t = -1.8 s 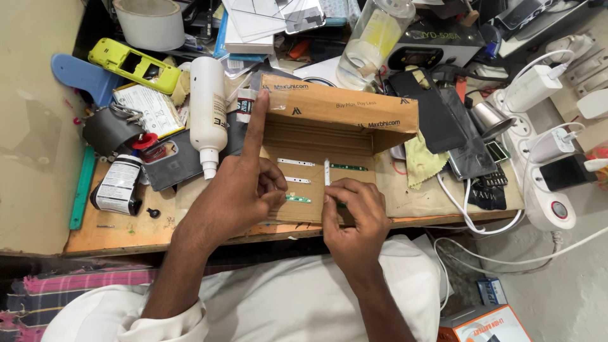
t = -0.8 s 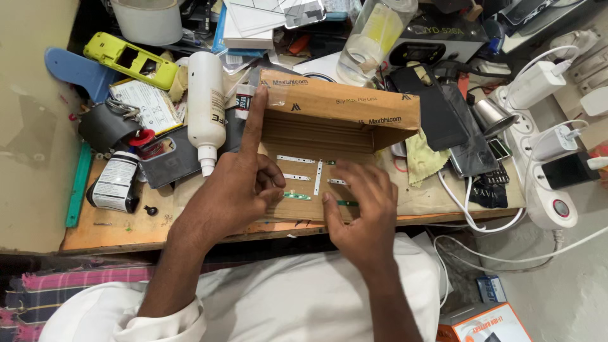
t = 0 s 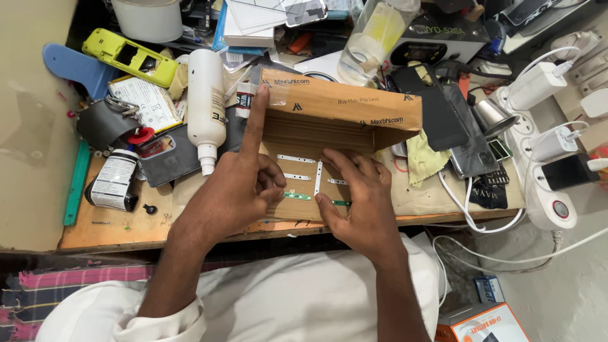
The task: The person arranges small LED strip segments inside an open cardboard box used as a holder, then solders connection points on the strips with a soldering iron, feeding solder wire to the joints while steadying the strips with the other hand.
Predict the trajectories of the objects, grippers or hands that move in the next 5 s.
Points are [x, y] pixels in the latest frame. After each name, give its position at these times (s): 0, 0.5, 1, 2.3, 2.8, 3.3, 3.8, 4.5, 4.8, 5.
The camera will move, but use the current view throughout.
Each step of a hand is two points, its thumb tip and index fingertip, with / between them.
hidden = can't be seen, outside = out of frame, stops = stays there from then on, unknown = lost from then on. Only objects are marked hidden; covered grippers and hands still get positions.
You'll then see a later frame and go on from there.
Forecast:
right hand: [318, 199]/[327, 152] [319, 199]/[327, 155] [315, 201]/[327, 157] [325, 208]/[326, 184] [317, 205]/[326, 164] [315, 204]/[324, 164] [314, 204]/[322, 167] [311, 210]/[320, 180] [303, 210]/[318, 191] [314, 207]/[323, 188]

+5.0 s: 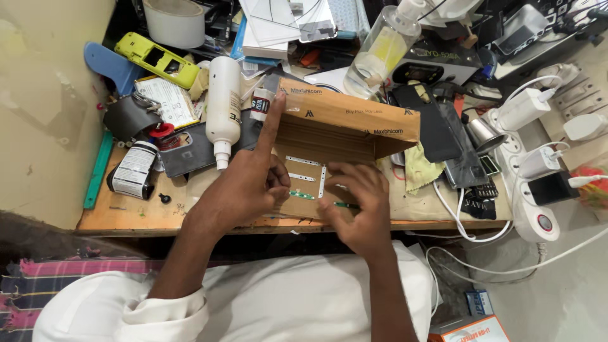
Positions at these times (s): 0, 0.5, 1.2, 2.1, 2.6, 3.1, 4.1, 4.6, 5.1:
brown cardboard box: [339, 150] [336, 152] [333, 135] [339, 132] [347, 149] [345, 157] [344, 143] stops
left hand: [282, 193]/[273, 95] [280, 192]/[272, 96] [283, 192]/[291, 113] [297, 183]/[313, 165] [315, 171]/[331, 155] [320, 177]/[336, 160] [322, 175]/[323, 163] [318, 175]/[325, 158] [317, 175]/[337, 144]
right hand: [321, 201]/[330, 185] [324, 199]/[330, 183] [380, 133]/[378, 122] [395, 145]/[382, 140] [358, 169]/[356, 155] [350, 188]/[349, 175] [330, 189]/[331, 148] [330, 190]/[332, 149] [334, 194]/[333, 163]

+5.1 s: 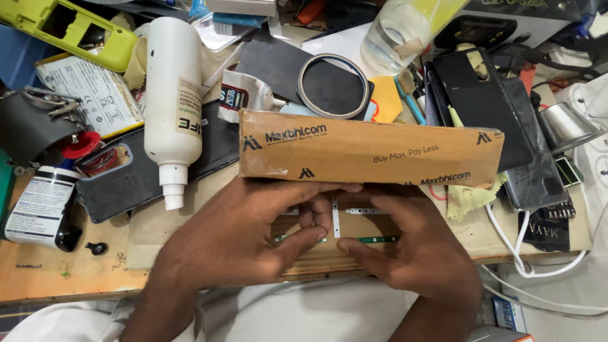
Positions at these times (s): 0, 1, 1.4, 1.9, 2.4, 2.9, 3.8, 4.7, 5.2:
brown cardboard box: [361, 181] [357, 182] [358, 181] [357, 182] [356, 170] [356, 205] [363, 177] [346, 167] [339, 169]
left hand: [316, 239]/[352, 188] [311, 247]/[348, 196] [313, 246]/[349, 195] [306, 250]/[349, 199] [308, 250]/[344, 190] [293, 289]/[329, 239] [348, 254]/[338, 229] [369, 225]/[363, 210] [376, 212]/[366, 203]
right hand: [344, 250]/[343, 198] [343, 250]/[343, 192] [339, 251]/[341, 194] [339, 259]/[339, 230] [344, 254]/[351, 217] [441, 318]/[419, 292] [503, 219]/[471, 194] [473, 198]/[452, 169] [449, 194]/[430, 173]

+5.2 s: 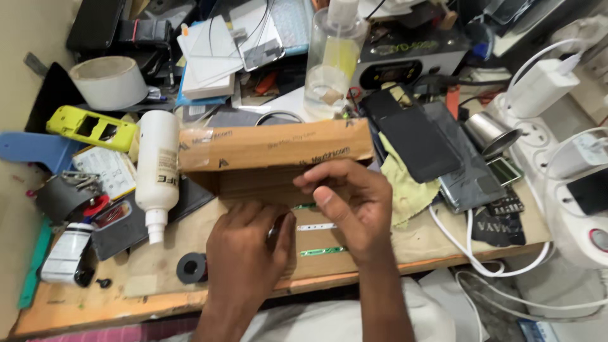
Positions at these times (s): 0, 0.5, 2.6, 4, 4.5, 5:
brown cardboard box: [280, 195] [290, 213] stops
left hand: [289, 219]/[281, 213] [274, 299]/[257, 243] unknown
right hand: [321, 193]/[313, 182] [365, 254]/[356, 265] outside outside unknown

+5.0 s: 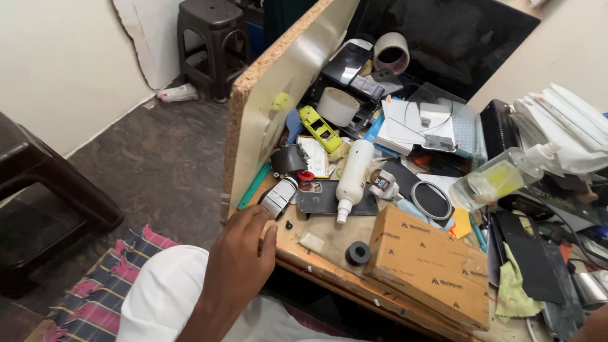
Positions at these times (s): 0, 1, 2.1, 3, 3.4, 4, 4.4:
brown cardboard box: [429, 269] [429, 269] [429, 269] [429, 269] [429, 269] [423, 259] [438, 255]
black soldering iron: hidden [525, 332] outside hidden hidden outside [590, 338]
blue toothbrush: [478, 238] [478, 238] [478, 238] [363, 213] [477, 340] outside [482, 306]
left hand: [278, 230]/[274, 216] [320, 188]/[330, 178] [493, 218]/[500, 218] [371, 282]/[379, 280] outside [405, 298]/[447, 254] [451, 243]/[451, 215]

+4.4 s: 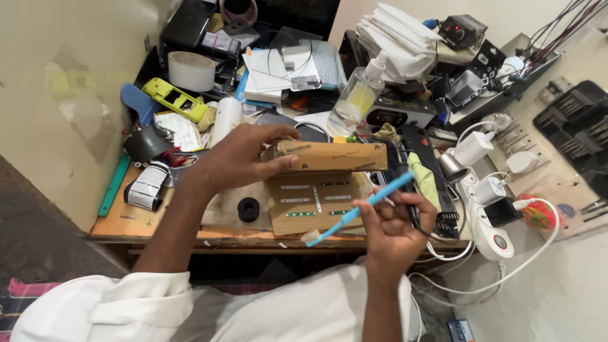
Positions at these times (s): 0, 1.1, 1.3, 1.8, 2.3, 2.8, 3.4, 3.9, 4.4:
brown cardboard box: [323, 182] [317, 164] [318, 162] [319, 164] [321, 160] [322, 166] stops
black soldering iron: [410, 198] [326, 148] [332, 147] [306, 139] [316, 141] [347, 185] [319, 207] stops
blue toothbrush: [361, 209] [309, 157] [303, 160] [289, 164] [282, 174] [283, 182] [279, 184] [276, 175] [273, 160]
left hand: [296, 164]/[296, 140] [277, 104]/[273, 106] [276, 98]/[269, 108] [274, 101]/[269, 123] [280, 141]/[260, 101] [281, 150]/[261, 112] [280, 156]/[259, 154] [278, 187]/[266, 176] [274, 168]/[266, 162]
right hand: [364, 205]/[401, 195] [294, 162]/[315, 162] [289, 162]/[311, 160] [280, 159]/[292, 158] [293, 158]/[304, 153] [328, 213]/[343, 209] [281, 234]/[304, 232] [276, 227]/[299, 225] [281, 231]/[302, 231]

